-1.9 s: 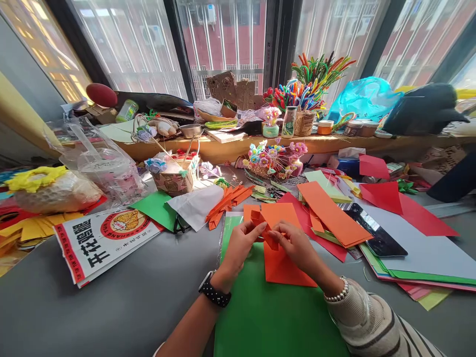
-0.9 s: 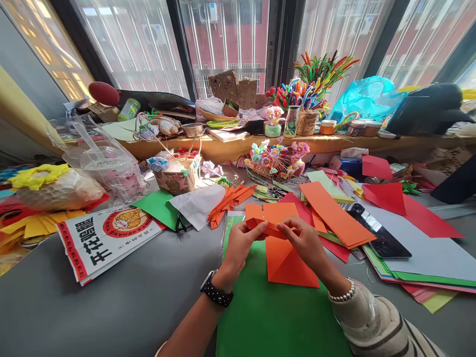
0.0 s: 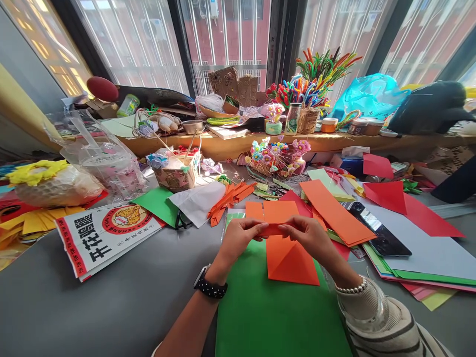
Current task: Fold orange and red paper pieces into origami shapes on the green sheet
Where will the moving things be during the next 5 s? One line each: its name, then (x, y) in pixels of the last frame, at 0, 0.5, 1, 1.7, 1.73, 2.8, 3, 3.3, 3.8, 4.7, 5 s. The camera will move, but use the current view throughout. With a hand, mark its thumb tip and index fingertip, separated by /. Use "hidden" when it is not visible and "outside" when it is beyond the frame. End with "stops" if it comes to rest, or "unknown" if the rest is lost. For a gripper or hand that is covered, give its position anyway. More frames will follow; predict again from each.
folded orange paper strip: (271, 229) (273, 227) (272, 229) (273, 226) (272, 226) (273, 227) (272, 225) (274, 221) (274, 224) (270, 220) (270, 219)
left hand: (269, 225)/(271, 228) (270, 226)/(271, 223) (272, 227)/(274, 225) (269, 226)/(270, 226) (269, 225)/(270, 225) (268, 227)/(268, 225) (265, 225)/(266, 223) (261, 221)/(261, 218) (266, 223)/(265, 215) (260, 219)/(260, 215) (255, 216)/(259, 212)
right hand: (280, 226)/(280, 234) (282, 224)/(280, 227) (279, 232)/(272, 227) (279, 228)/(276, 226) (279, 228)/(276, 226) (281, 232)/(274, 231) (283, 228)/(279, 228) (286, 224)/(287, 232) (286, 224)/(284, 224) stops

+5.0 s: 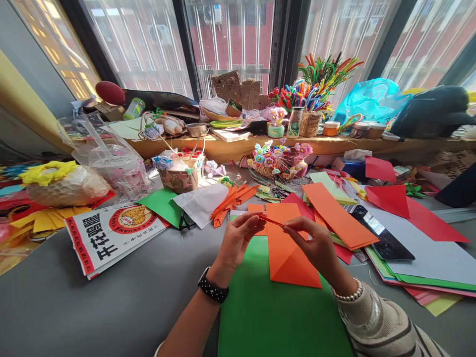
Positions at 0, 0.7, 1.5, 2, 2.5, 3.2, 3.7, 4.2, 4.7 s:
folded orange paper strip: (272, 221) (273, 222) (271, 220) (270, 226) (275, 243) (281, 251) (276, 259) (275, 259) (275, 240)
left hand: (258, 217)/(262, 214) (254, 215)/(259, 213) (254, 217)/(257, 211) (264, 222)/(267, 216) (269, 224)/(271, 224) (279, 232)/(279, 236) (280, 235)/(282, 241) (280, 236)/(282, 243) (278, 231)/(275, 240)
right hand: (287, 229)/(285, 229) (288, 230)/(286, 232) (290, 229)/(288, 230) (280, 233)/(279, 233) (279, 229)/(278, 230) (281, 228)/(280, 230) (284, 227)/(287, 240) (286, 226)/(288, 238) (284, 225)/(283, 232)

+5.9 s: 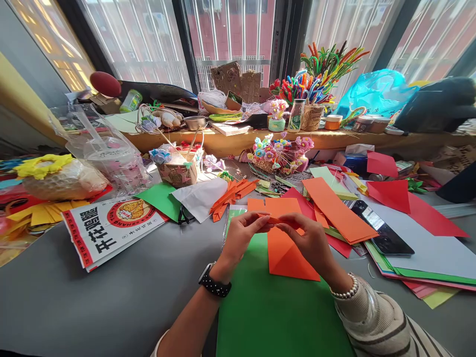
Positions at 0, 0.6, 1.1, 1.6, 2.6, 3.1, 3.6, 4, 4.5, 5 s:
folded orange paper strip: (274, 222) (275, 221) (274, 220) (274, 219) (268, 221) (269, 221) (267, 219) (263, 220) (267, 221) (260, 222)
left hand: (269, 219)/(271, 216) (266, 217)/(269, 215) (267, 217)/(267, 216) (264, 216)/(266, 214) (258, 212)/(262, 211) (264, 216)/(266, 215) (272, 225)/(273, 220) (271, 221)/(269, 222) (268, 217)/(268, 221) (260, 214)/(263, 221)
right hand: (279, 225)/(278, 222) (281, 224)/(281, 225) (282, 224)/(281, 225) (282, 224)/(281, 225) (278, 226)/(277, 229) (279, 225)/(279, 234) (282, 223)/(277, 235) (276, 230)/(274, 230) (276, 228)/(278, 234) (269, 233)/(274, 243)

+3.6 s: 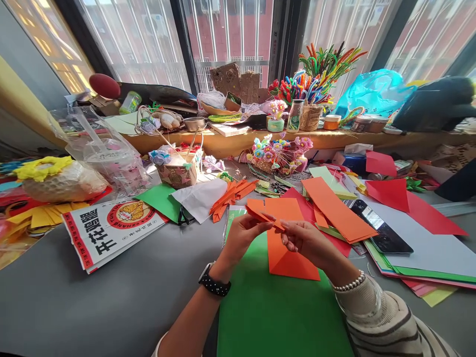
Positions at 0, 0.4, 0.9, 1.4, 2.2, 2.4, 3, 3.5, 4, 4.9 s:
folded orange paper strip: (266, 219) (262, 220) (266, 221) (258, 222) (215, 193) (216, 198) stops
small orange paper rectangle: (257, 204) (257, 204) (257, 204) (257, 204) (257, 204) (257, 204) (260, 214) (256, 214) (256, 211) (288, 205)
left hand: (272, 225)/(272, 220) (270, 221)/(269, 222) (268, 217)/(268, 221) (259, 214)/(263, 221) (226, 188)/(225, 188) (224, 190)/(223, 187) (260, 231)/(262, 219) (255, 244)/(257, 230) (247, 226)/(252, 225) (272, 204)/(273, 208)
right hand: (282, 223)/(277, 234) (276, 230)/(274, 230) (276, 228)/(277, 234) (269, 233)/(273, 243) (282, 220)/(285, 231) (282, 221)/(284, 232) (269, 241)/(273, 248) (280, 223)/(283, 233) (283, 219)/(284, 229) (293, 211)/(285, 208)

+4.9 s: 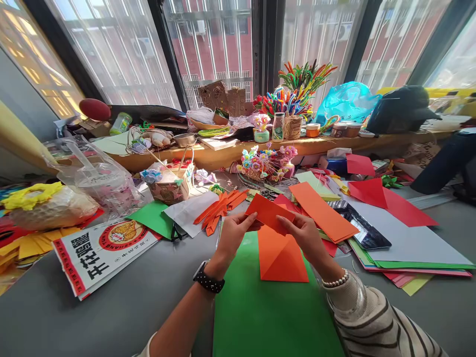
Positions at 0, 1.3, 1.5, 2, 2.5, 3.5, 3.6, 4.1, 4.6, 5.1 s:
small orange paper rectangle: (270, 214) (259, 216) (259, 217) (259, 218) (260, 223) (277, 244) (277, 245) (280, 247) (271, 234) (272, 234)
left hand: (259, 214)/(261, 217) (256, 217)/(259, 215) (252, 213)/(259, 214) (254, 215)/(258, 216) (256, 217)/(257, 219) (275, 232)/(279, 233) (275, 233)/(279, 233) (277, 235)/(281, 236) (268, 226)/(270, 230) (268, 227)/(270, 230)
right hand: (279, 219)/(273, 216) (280, 231)/(261, 219) (280, 231)/(261, 218) (276, 232)/(259, 219) (268, 238)/(261, 221) (276, 222)/(273, 227) (277, 221)/(272, 227) (276, 222)/(276, 230) (270, 229)/(271, 235) (270, 227)/(275, 239)

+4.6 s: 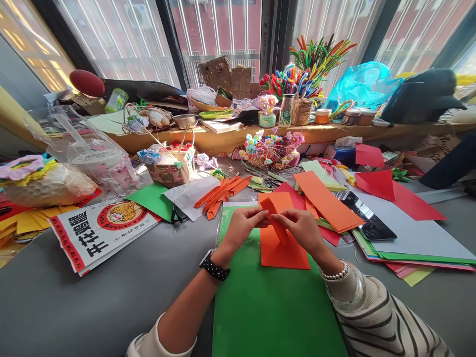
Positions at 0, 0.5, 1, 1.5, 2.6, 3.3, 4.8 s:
small orange paper rectangle: (276, 220) (278, 220) (272, 214) (271, 213) (272, 212) (273, 213) (268, 200)
left hand: (271, 212)/(272, 217) (272, 213)/(273, 216) (267, 209)/(266, 212) (272, 214)/(271, 218) (266, 214)/(269, 214) (262, 212)/(264, 213) (251, 205)/(254, 205)
right hand: (273, 215)/(273, 222) (274, 213)/(277, 225) (274, 215)/(276, 225) (273, 215)/(275, 224) (281, 213)/(275, 213) (284, 210)/(282, 212) (300, 200)/(297, 201)

